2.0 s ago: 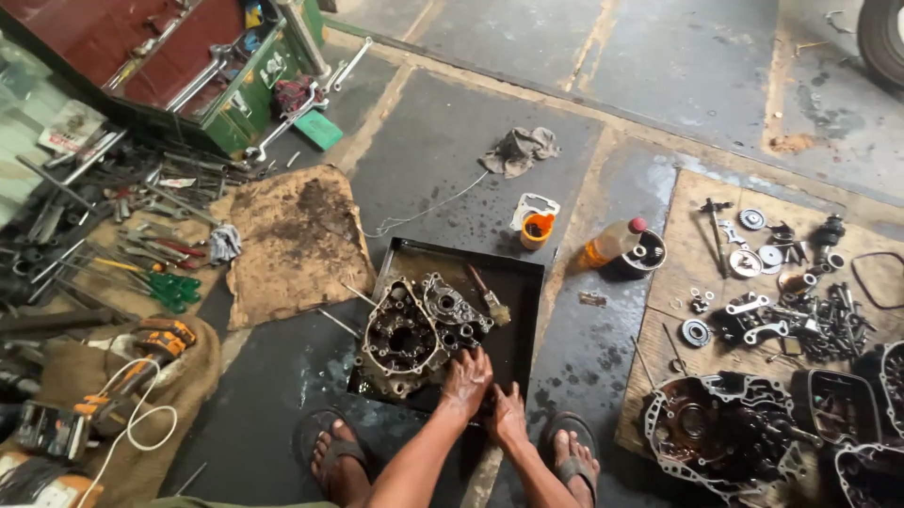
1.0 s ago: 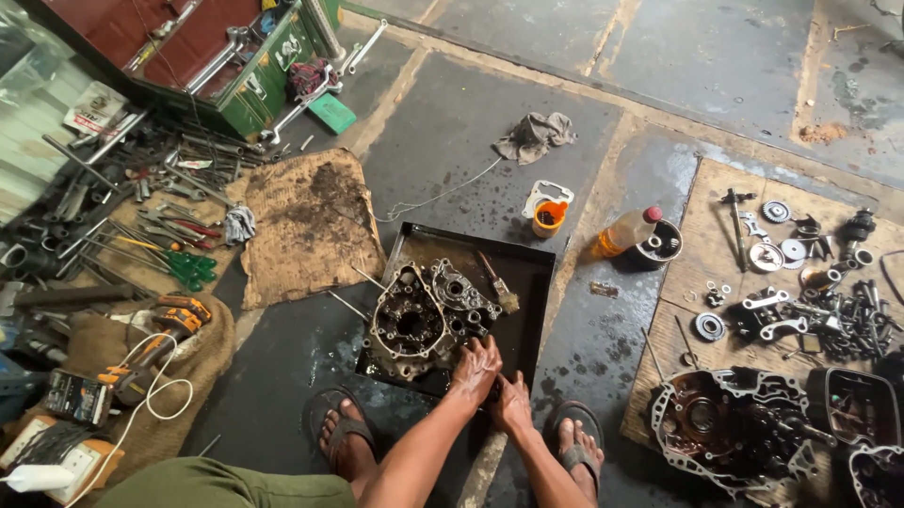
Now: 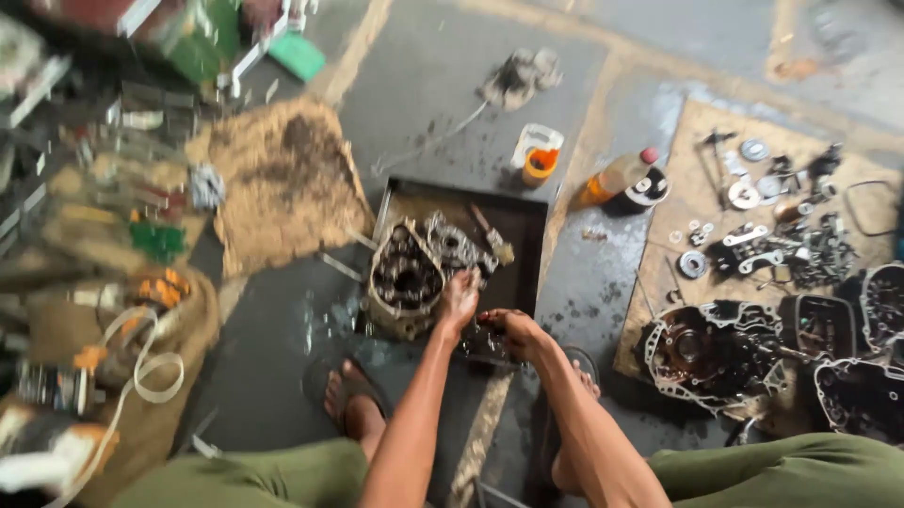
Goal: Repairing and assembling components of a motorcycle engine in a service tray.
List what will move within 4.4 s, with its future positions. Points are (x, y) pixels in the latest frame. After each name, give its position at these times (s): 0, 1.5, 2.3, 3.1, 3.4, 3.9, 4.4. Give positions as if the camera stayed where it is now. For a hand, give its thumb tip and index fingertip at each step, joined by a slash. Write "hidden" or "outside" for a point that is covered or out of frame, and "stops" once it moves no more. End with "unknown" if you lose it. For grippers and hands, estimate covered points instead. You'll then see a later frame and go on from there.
left hand: (478, 274)/(475, 278) (493, 314)/(489, 288) (488, 331)/(490, 303) (485, 352)/(488, 319) (482, 350)/(484, 320) (474, 319)/(471, 306) (437, 299)/(435, 289)
right hand: (490, 321)/(482, 318) (518, 310)/(521, 304) (515, 318)/(506, 318) (499, 246)/(499, 241) (500, 250)/(500, 249) (508, 328)/(513, 321) (479, 302)/(479, 305)

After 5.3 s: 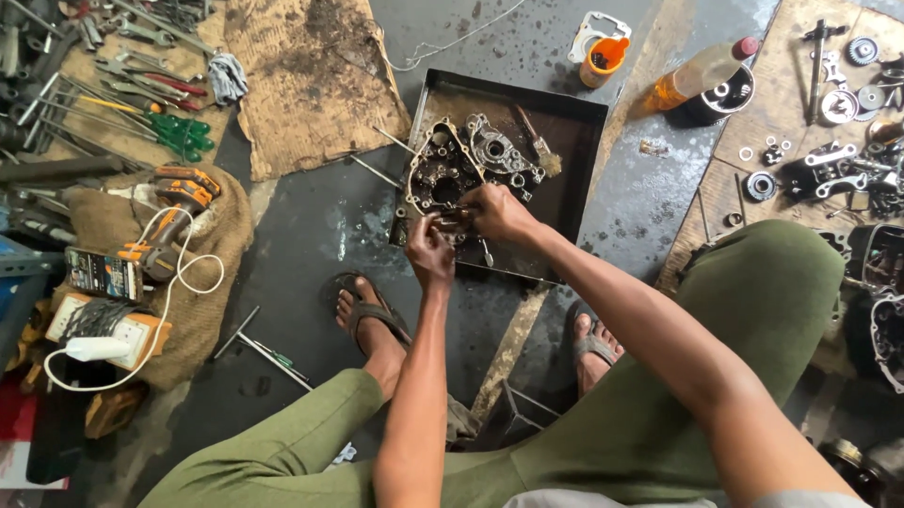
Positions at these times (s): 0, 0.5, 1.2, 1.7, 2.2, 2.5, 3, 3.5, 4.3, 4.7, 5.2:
small cleaning brush: (456, 210) (442, 222) (458, 231) (448, 228) (438, 225) (433, 223) (418, 205) (420, 205) hidden hidden hidden
left hand: (438, 229)/(439, 216) (443, 241)/(433, 235) (461, 240)/(415, 239) (448, 243)/(415, 229) (410, 232)/(413, 225) (405, 221)/(420, 214) (402, 216)/(416, 206) (428, 228)/(422, 221) (439, 235)/(425, 224) (445, 224)/(407, 198) (433, 219)/(415, 194)
right hand: (473, 215)/(465, 213) (462, 223)/(441, 212) (478, 229)/(464, 222) (533, 252)/(534, 235) (499, 252)/(494, 257) (438, 228)/(433, 227) (429, 211)/(422, 207) (428, 206)/(419, 203) (519, 253)/(539, 224) (534, 252)/(530, 255) (429, 189)/(420, 181)

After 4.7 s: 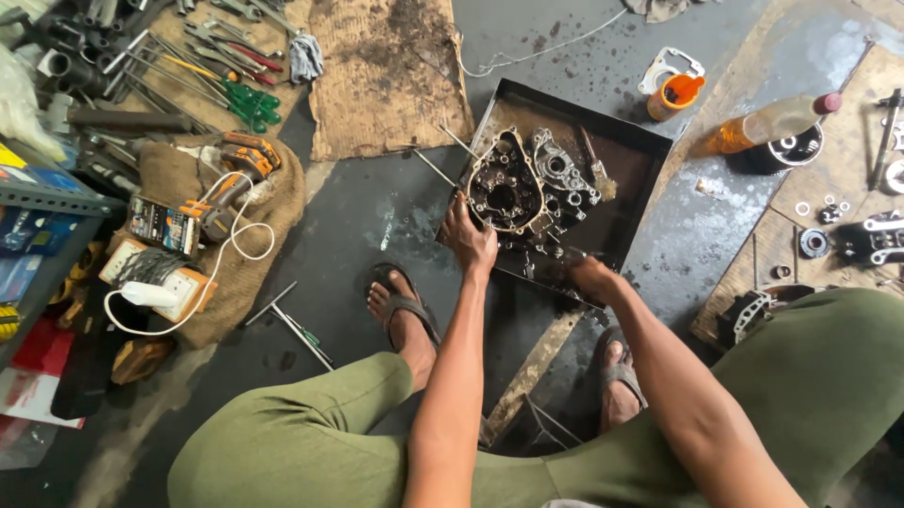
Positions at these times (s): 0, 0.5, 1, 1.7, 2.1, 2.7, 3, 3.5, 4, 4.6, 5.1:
metal crankcase half with two studs: (518, 183) (522, 189) (517, 187) (516, 189) (518, 188) (513, 188) (514, 183) (522, 179) (526, 182) (547, 193) (541, 193)
small cleaning brush: hidden hidden hidden hidden hidden hidden (496, 236) (513, 220) (566, 230) (556, 236) (546, 241)
left hand: (489, 226)/(457, 195) (476, 220)/(462, 193) (473, 226)/(450, 189) (477, 222)/(461, 201) (480, 221)/(447, 218) (475, 245)/(470, 230) (478, 242)/(467, 224) (486, 243)/(466, 217) (522, 245)/(490, 224) (532, 245)/(530, 247) (522, 244)/(523, 241)
right hand: (567, 268)/(562, 270) (484, 190)/(475, 181) (464, 180)/(458, 179) (554, 179)/(554, 172) (572, 266)/(585, 249) (543, 254)/(538, 250) (507, 240)/(496, 231) (533, 236)/(518, 222) (571, 243)/(575, 238) (564, 281)/(573, 270) (565, 248)/(554, 236)

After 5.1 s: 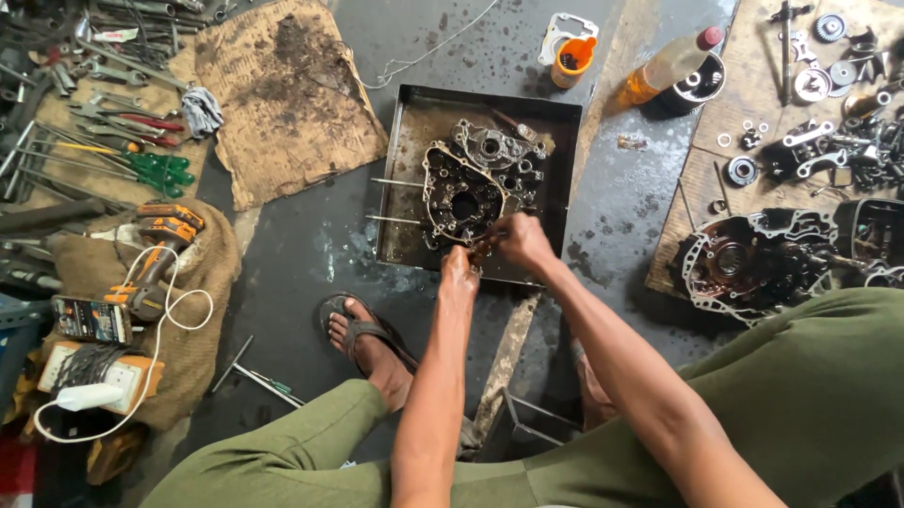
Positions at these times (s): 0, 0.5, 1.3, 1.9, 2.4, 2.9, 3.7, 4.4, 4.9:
metal crankcase half with two studs: (477, 188) (486, 180) (490, 181) (484, 179) (490, 179) (491, 176) (494, 166) (485, 179) (485, 179)
small cleaning brush: (487, 236) (474, 233) (498, 225) (514, 220) (514, 223) (514, 220) (512, 216) (510, 190) (534, 202)
left hand: (472, 242)/(472, 239) (467, 245)/(463, 241) (487, 237)/(468, 223) (503, 229)/(497, 218) (493, 234)/(500, 223) (489, 225)/(494, 216) (498, 217)/(505, 212) (498, 209)/(503, 204) (506, 233)/(506, 219)
right hand: (506, 238)/(494, 229) (493, 233)/(475, 226) (537, 237)/(540, 223) (523, 225)/(523, 220) (515, 223)/(513, 221) (532, 249)/(536, 237) (511, 221)/(510, 214) (516, 193)/(506, 180) (540, 205)/(533, 199)

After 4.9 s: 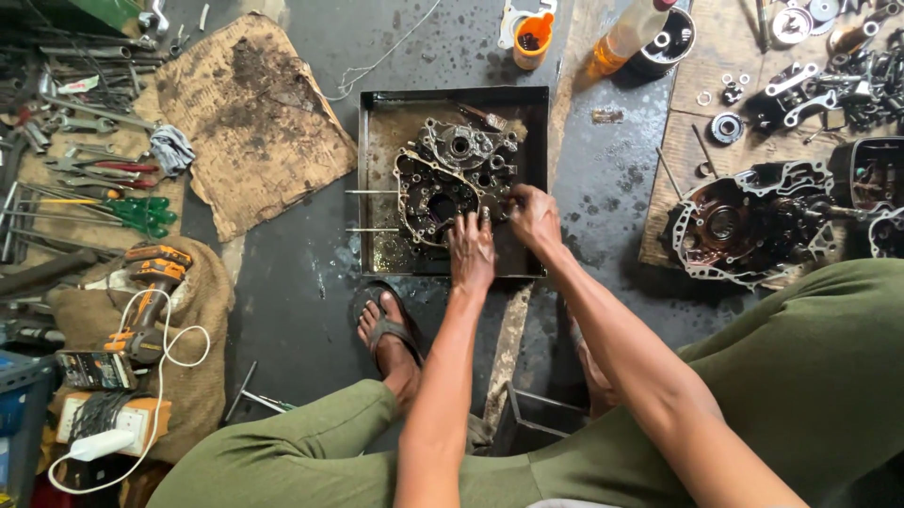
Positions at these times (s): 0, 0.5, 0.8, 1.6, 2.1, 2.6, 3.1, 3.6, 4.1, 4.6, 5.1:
small cleaning brush: (506, 199) hidden hidden (494, 181) hidden hidden hidden (499, 202) (472, 225) hidden hidden
left hand: (485, 233)/(483, 219) (484, 251)/(485, 200) (487, 245)/(487, 202) (497, 248)/(497, 221) (495, 242)/(499, 223) (486, 250)/(486, 201) (483, 248)/(487, 203) (477, 268)/(483, 230) (474, 257)/(451, 248) (470, 251)/(432, 240) (451, 243)/(418, 239)
right hand: (511, 200)/(504, 196) (510, 252)/(516, 248) (513, 224)/(508, 217) (492, 183)/(485, 179) (512, 203)/(514, 197) (515, 259)/(513, 242) (510, 251)/(504, 251) (504, 202)/(498, 199) (484, 225)/(478, 219) (512, 209)/(513, 200) (508, 269)/(521, 236)

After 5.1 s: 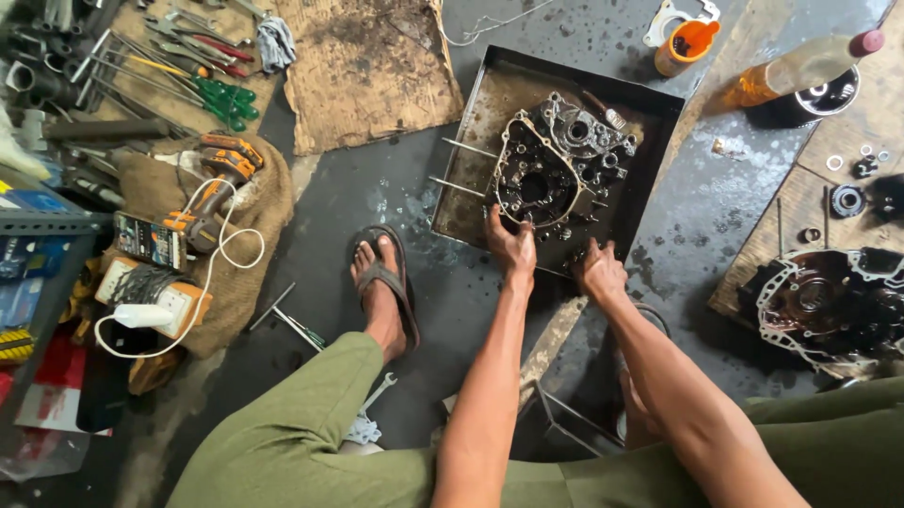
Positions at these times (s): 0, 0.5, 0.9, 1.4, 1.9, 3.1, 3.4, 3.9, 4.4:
metal crankcase half with two studs: (554, 164) (563, 164) (561, 159) (562, 161) (559, 163) (547, 155) (538, 149) (536, 145) (530, 137)
small cleaning brush: hidden hidden (502, 186) (499, 185) (545, 175) (493, 192) (482, 167) (480, 173) hidden
left hand: (525, 220)/(491, 204) (504, 187)/(500, 187) (503, 193)/(505, 193) (504, 199)/(502, 190) (502, 188)/(501, 189) (494, 185)/(489, 176) (487, 190)/(483, 175) stops
right hand: (568, 263)/(592, 235) (543, 242)/(531, 237) (513, 189)/(507, 179) (507, 183)/(503, 175) (549, 185)/(545, 176) (500, 204)/(491, 204) (484, 170)/(474, 173) (490, 172)/(480, 173) (525, 219)/(520, 225)

